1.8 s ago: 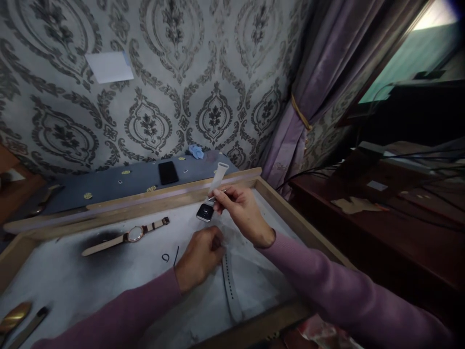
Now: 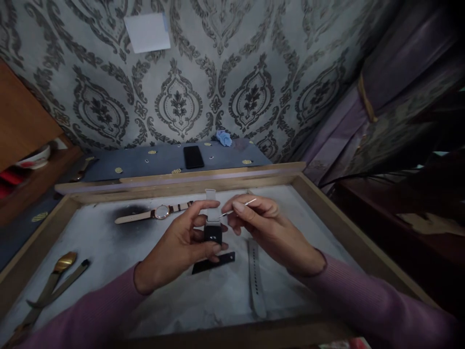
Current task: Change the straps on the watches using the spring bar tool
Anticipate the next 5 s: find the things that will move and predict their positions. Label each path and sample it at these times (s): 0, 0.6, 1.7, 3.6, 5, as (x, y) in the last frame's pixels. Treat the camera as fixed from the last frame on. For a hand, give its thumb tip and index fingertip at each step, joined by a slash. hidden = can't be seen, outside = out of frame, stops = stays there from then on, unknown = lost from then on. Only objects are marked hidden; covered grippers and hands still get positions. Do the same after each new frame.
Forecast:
black smartwatch with pale grey strap: (213, 232) (206, 225) (207, 227) (192, 242) (224, 216)
thin metal spring bar tool: (240, 207) (240, 225) (236, 228) (232, 230) (232, 253)
left hand: (227, 246)/(220, 207) (224, 237)/(212, 200) (229, 236)/(213, 202) (192, 253)/(206, 221) (231, 211)/(222, 214)
right hand: (234, 205)/(225, 213) (230, 225)/(217, 226) (225, 229)/(214, 228) (223, 229)/(215, 232) (221, 256)/(228, 254)

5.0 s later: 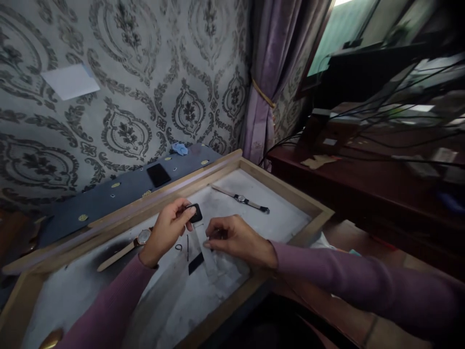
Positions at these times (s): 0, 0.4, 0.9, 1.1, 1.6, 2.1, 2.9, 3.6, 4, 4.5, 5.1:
black smartwatch with pale grey strap: (195, 214) (199, 230) (181, 215) (179, 217) (187, 224) (192, 232) (194, 234) (193, 233) (184, 224) (171, 211) (173, 210)
thin metal spring bar tool: (211, 239) (214, 240) hidden hidden hidden hidden (209, 238) (210, 235) (211, 221) (197, 209) (202, 213)
dark navy watch strap: (197, 262) (197, 262) (197, 262) (198, 258) (204, 219) (194, 221) (199, 220) stops
left hand: (197, 208)/(193, 213) (203, 223)/(198, 227) (183, 210)/(178, 211) (182, 211)/(176, 214) (190, 219)/(186, 222) (196, 227)/(190, 230) (196, 236)/(198, 230) (196, 234)/(201, 228) (189, 223)/(190, 219) (176, 206)/(175, 211) (176, 208)/(179, 195)
right hand: (204, 246)/(208, 242) (212, 242)/(211, 242) (208, 254)/(210, 252) (209, 250)/(210, 251) (212, 221)/(210, 218) (208, 234)/(202, 222) (204, 239)/(204, 244) (206, 239)/(205, 245) (200, 228)/(204, 229) (182, 215)/(191, 216) (191, 214)/(193, 217)

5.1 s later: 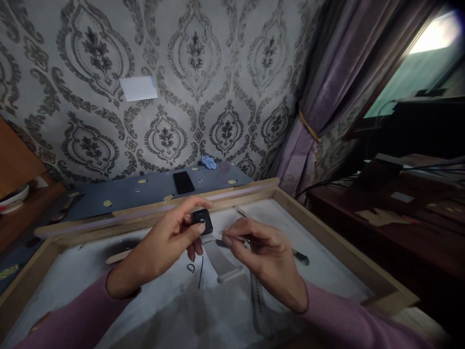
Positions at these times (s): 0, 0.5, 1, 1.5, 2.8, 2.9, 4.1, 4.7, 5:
thin metal spring bar tool: (237, 238) (233, 248) (230, 270) (225, 281) stops
left hand: (209, 223)/(212, 209) (206, 235)/(215, 213) (205, 235)/(218, 214) (209, 229)/(217, 212) (207, 236)/(215, 219) (206, 237)/(215, 221) (209, 238)/(218, 224) (209, 241)/(217, 223) (209, 241)/(217, 223)
right hand: (224, 236)/(225, 240) (224, 249)/(211, 248) (224, 268)/(208, 268) (222, 290)/(204, 280) (221, 286)/(203, 281) (220, 287)/(204, 282) stops

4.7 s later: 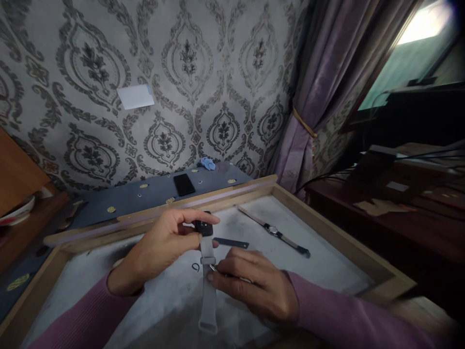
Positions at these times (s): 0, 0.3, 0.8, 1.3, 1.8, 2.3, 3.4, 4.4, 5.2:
black smartwatch with pale grey strap: (205, 230) (205, 230) (205, 231) (208, 235) (208, 235) (209, 236) (209, 243) (210, 248) (214, 254)
thin metal spring bar tool: (229, 275) (229, 275) (231, 275) (236, 272) (242, 269) hidden (234, 247) stops
left hand: (211, 238)/(217, 222) (211, 239)/(218, 221) (207, 241)/(218, 221) (207, 246)/(221, 226) (208, 245)/(219, 226) (211, 246)/(222, 228) (214, 253)/(221, 248) (217, 233)/(218, 241) (219, 235)/(221, 243)
right hand: (224, 283)/(209, 279) (226, 283)/(208, 280) (228, 283)/(210, 276) (233, 276)/(216, 269) (248, 273)/(228, 271) (234, 231)/(234, 259) (214, 257)/(233, 265) (214, 252)/(227, 268) (216, 259)/(233, 262)

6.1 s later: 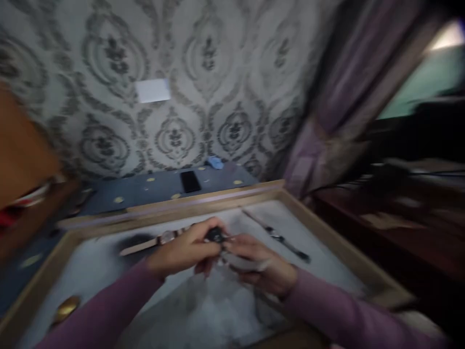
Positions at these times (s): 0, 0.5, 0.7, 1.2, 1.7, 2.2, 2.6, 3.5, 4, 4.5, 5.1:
black smartwatch with pale grey strap: (216, 237) (221, 237) (219, 236) (217, 234) (217, 255) stops
thin metal spring bar tool: (239, 243) (237, 241) (235, 242) (238, 242) (241, 241) (231, 244) (229, 249) (230, 253) stops
left hand: (227, 249)/(233, 238) (232, 243)/(229, 238) (230, 242)/(229, 235) (223, 243)/(228, 237) (223, 262)/(224, 261) (219, 258)/(223, 258) (220, 257)/(223, 257) (219, 255)/(224, 254) (215, 255)/(226, 247) stops
right hand: (226, 246)/(228, 255) (227, 237)/(233, 254) (225, 239)/(228, 256) (224, 237)/(236, 252) (234, 221)/(228, 236) (226, 245)/(223, 239) (226, 244)/(228, 252) (226, 250)/(233, 258) (225, 252)/(231, 260) stops

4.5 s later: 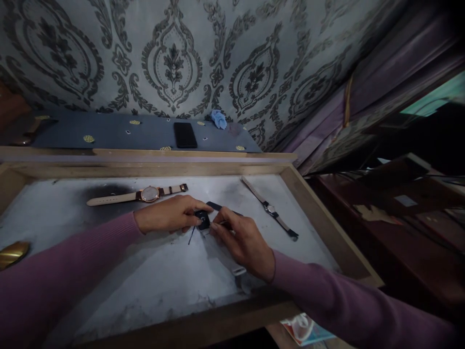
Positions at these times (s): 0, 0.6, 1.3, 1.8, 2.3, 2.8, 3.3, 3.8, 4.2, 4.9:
thin metal spring bar tool: (219, 226) (219, 225) (217, 230) (218, 229) (217, 225) (216, 225) (216, 226) (214, 230) (214, 226) (225, 209)
left hand: (201, 222)/(214, 212) (199, 223)/(214, 212) (198, 228)/(213, 214) (197, 230)/(214, 215) (198, 229)/(214, 220) (198, 229)/(215, 223) (197, 229)/(213, 219) (197, 230)/(213, 218) (195, 229)/(206, 218) (203, 221)/(198, 223)
right hand: (212, 223)/(219, 233) (214, 224)/(217, 233) (210, 227)/(216, 238) (210, 227)/(215, 237) (211, 226)/(214, 234) (209, 226)/(213, 234) (210, 227)/(213, 234) (208, 228)/(214, 238) (208, 226)/(214, 235) (216, 206)/(225, 212)

